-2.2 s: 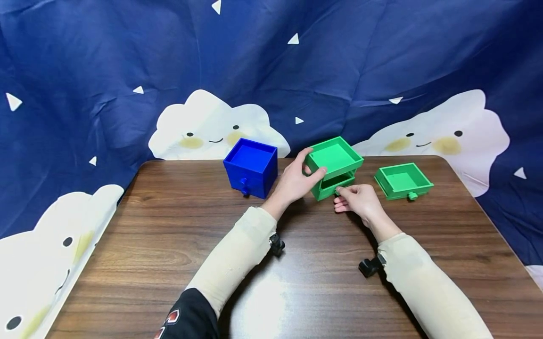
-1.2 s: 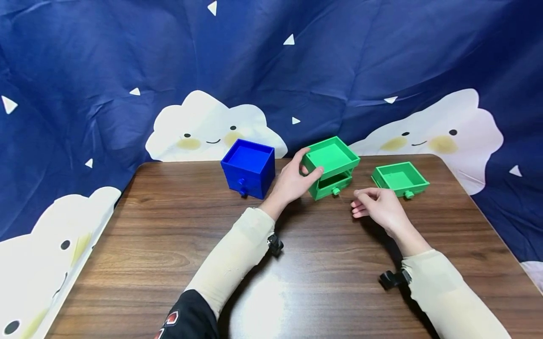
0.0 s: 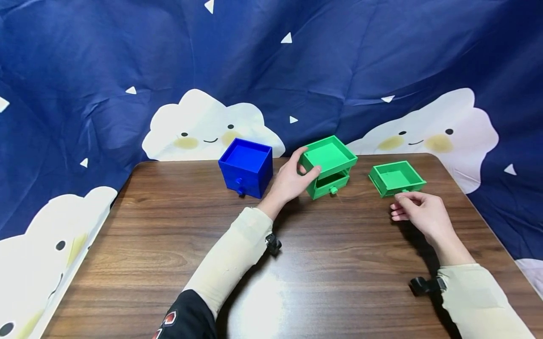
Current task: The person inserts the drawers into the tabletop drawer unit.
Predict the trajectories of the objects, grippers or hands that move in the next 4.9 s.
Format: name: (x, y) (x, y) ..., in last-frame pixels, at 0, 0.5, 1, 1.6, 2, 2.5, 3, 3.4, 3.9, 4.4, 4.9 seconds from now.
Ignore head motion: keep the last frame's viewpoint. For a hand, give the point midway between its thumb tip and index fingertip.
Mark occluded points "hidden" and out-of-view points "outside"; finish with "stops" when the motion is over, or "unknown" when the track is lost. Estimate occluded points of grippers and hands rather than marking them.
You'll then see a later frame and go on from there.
green plastic drawer: (396, 178) (396, 178) (396, 178) (396, 179) (396, 179) (397, 180) (399, 182) (399, 183) (395, 188) (389, 190) (383, 191)
right hand: (398, 197) (413, 197) (411, 195) (408, 194) (407, 194) (406, 193) (410, 196) (412, 200) (410, 205) (404, 206) (397, 207)

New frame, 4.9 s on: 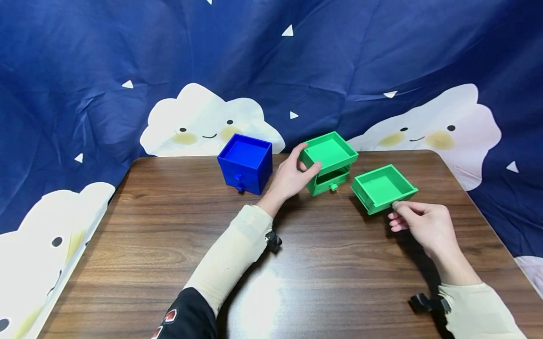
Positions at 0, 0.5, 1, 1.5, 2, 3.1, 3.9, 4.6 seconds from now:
green plastic drawer: (384, 188) (373, 189) (362, 187) (358, 187) (353, 186) (347, 182) (344, 183) (339, 176)
right hand: (398, 205) (386, 206) (376, 205) (373, 204) (368, 202) (360, 199) (359, 199) (349, 187)

